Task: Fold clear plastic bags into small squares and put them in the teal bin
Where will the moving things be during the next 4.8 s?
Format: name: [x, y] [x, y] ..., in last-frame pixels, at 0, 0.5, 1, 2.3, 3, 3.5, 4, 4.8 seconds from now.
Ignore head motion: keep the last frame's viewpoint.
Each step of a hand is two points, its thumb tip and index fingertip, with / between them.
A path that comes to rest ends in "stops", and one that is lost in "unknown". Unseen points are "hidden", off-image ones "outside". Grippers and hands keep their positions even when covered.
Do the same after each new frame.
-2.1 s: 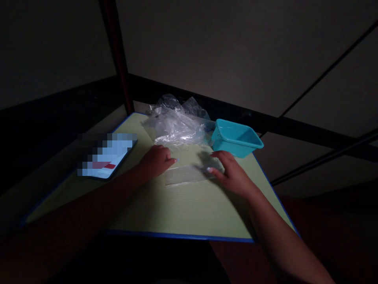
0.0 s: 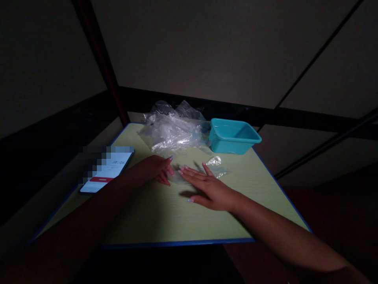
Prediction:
clear plastic bag: [196, 170] [188, 174] [190, 174] [184, 174] [183, 176] [184, 177] stops
right hand: [189, 199]/[178, 173] [208, 164]/[207, 157] [212, 166]/[209, 168] [204, 175]/[203, 177] [203, 176]/[193, 162] [200, 185]/[191, 164] [198, 188]/[191, 165] [212, 178]/[199, 165]

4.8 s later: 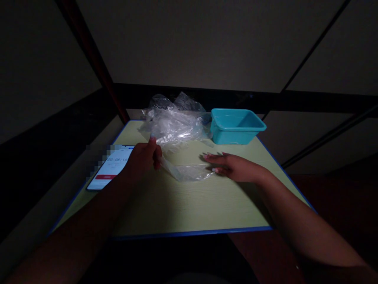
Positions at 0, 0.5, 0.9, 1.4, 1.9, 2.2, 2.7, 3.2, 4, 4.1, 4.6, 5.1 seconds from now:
clear plastic bag: [188, 171] [187, 172] [186, 172] [185, 172] [190, 171] [196, 170] [197, 170] [190, 168] [195, 170] [194, 170] stops
left hand: [157, 133]/[160, 159] [158, 133]/[161, 159] [157, 133]/[161, 159] [157, 133]/[162, 161] [180, 142]/[173, 162] [196, 140]/[185, 161] [206, 143]/[200, 153] [230, 229]/[222, 185] [232, 226]/[223, 184] [231, 228]/[223, 185] [231, 226]/[223, 185] [232, 224]/[221, 186]
right hand: [215, 170]/[201, 158] [211, 185]/[196, 166] [211, 183]/[196, 164] [182, 193]/[181, 162] [181, 199]/[178, 167] [197, 172]/[189, 158] [199, 165]/[201, 172] [200, 165]/[205, 171] [205, 170]/[208, 174] [203, 167]/[206, 172] [199, 156]/[206, 163] [207, 164]/[208, 168]

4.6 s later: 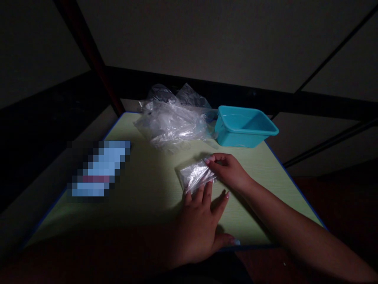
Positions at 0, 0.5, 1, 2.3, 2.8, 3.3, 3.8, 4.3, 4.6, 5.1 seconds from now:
left hand: [238, 243]/[228, 194] [238, 241]/[226, 194] [200, 172]/[197, 162] [205, 200]/[212, 174] [205, 207]/[213, 184] [209, 214]/[214, 185] [202, 183]/[195, 184] [199, 180]/[194, 177] [198, 192]/[187, 180] [196, 199]/[183, 176]
right hand: [204, 160]/[210, 168] [211, 168]/[211, 172] [209, 169]/[210, 172] [213, 168]/[212, 171] [214, 166]/[216, 170] [212, 168]/[209, 155] [203, 185]/[202, 160] [202, 183]/[199, 160] [205, 182]/[199, 161] [201, 196]/[192, 170]

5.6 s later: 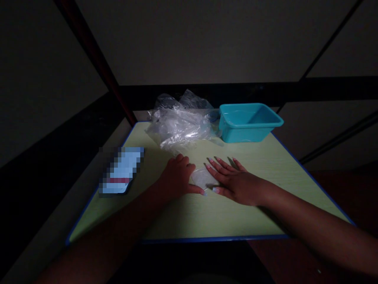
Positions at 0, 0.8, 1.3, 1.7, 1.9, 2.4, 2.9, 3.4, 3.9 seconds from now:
clear plastic bag: [204, 177] [206, 177] [208, 173] [208, 174] [208, 173] [207, 172] [207, 171] [208, 171] [211, 171]
left hand: [204, 197]/[190, 175] [209, 194]/[192, 174] [208, 191]/[200, 183] [201, 190]/[206, 172] [197, 198]/[207, 178] [198, 185]/[208, 173] [198, 194]/[207, 182] [197, 199]/[207, 182] [197, 198]/[207, 183]

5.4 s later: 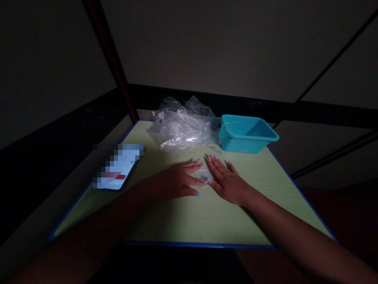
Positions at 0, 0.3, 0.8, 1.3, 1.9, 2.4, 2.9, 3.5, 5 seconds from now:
clear plastic bag: [204, 174] [206, 175] [211, 174] [208, 174] [208, 176] [209, 175] [208, 175] [207, 174] [196, 168]
left hand: [197, 198]/[206, 184] [195, 201]/[203, 188] [197, 192]/[193, 195] unknown
right hand: [208, 179]/[206, 158] [207, 180]/[205, 159] [226, 170]/[213, 151] [210, 197]/[199, 189] [206, 205]/[199, 195] [206, 204]/[199, 191] [207, 198]/[197, 190] [209, 196]/[195, 187] [219, 182]/[210, 157]

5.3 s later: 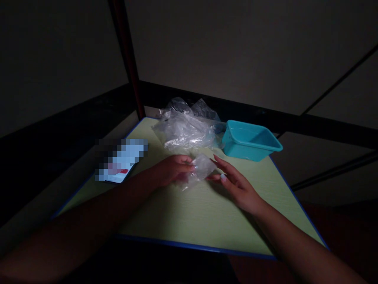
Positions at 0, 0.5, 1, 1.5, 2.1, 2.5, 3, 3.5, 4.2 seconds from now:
clear plastic bag: [197, 171] [202, 187] [205, 184] [198, 183] [200, 179] [197, 179] [196, 179] [200, 182] [201, 181]
left hand: [199, 168]/[195, 167] [202, 187]/[200, 182] [214, 198]/[214, 169] [225, 220]/[214, 180] [208, 189]/[201, 159] [200, 191]/[196, 160] [198, 189]/[192, 156] [194, 179]/[192, 170] [196, 168]/[202, 159]
right hand: [221, 177]/[214, 156] [211, 177]/[208, 168] [216, 177]/[211, 167] [212, 180]/[210, 164] [205, 195]/[204, 171] [204, 192]/[200, 167] [203, 193]/[193, 175] [208, 176]/[206, 169] [209, 174]/[204, 169]

